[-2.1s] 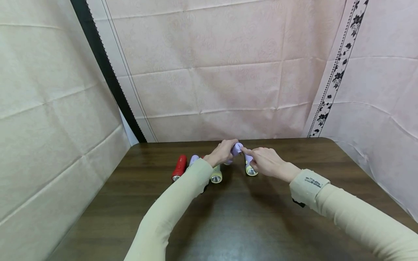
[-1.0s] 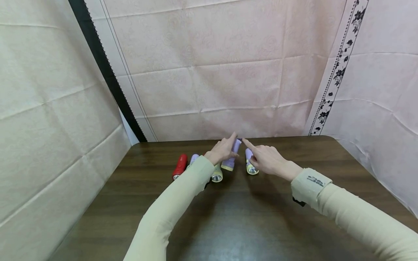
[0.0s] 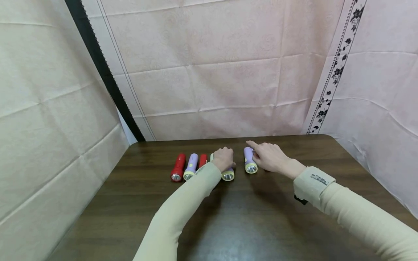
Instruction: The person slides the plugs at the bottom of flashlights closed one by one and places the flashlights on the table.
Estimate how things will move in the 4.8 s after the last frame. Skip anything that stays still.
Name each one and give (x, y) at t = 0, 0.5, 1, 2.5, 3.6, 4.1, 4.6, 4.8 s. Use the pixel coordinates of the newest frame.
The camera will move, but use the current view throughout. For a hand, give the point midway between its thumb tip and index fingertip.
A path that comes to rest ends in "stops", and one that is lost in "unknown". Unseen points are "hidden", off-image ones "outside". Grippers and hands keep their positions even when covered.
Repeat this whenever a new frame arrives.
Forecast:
purple flashlight with yellow rim: (250, 160) (251, 162) (250, 163) (245, 147) (248, 148) (241, 166) stops
left hand: (232, 162) (247, 152) (247, 150) (240, 146) (245, 149) (244, 152) (242, 160) (244, 158)
right hand: (249, 149) (253, 148) (258, 149) (256, 151) (256, 148) (259, 147) (260, 151) (261, 151)

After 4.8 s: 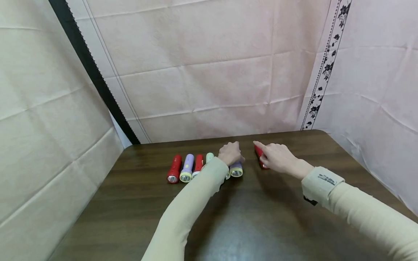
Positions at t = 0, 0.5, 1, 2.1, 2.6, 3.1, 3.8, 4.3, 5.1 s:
red flashlight: (261, 157) (261, 157) (261, 157) (261, 157) (265, 156) (264, 157) (255, 142) (253, 144) (254, 146)
left hand: (239, 156) (240, 157) (239, 158) (236, 149) (261, 148) (263, 153) (256, 142) (251, 143) (255, 147)
right hand: (256, 149) (258, 150) (259, 150) (263, 151) (265, 148) (272, 150) (272, 139) (266, 146) (263, 145)

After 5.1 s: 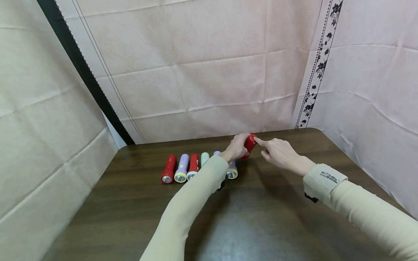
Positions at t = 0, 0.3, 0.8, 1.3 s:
red flashlight: (249, 145) (249, 147) (245, 153) (244, 167)
left hand: (250, 146) (251, 147) (249, 147) (246, 159)

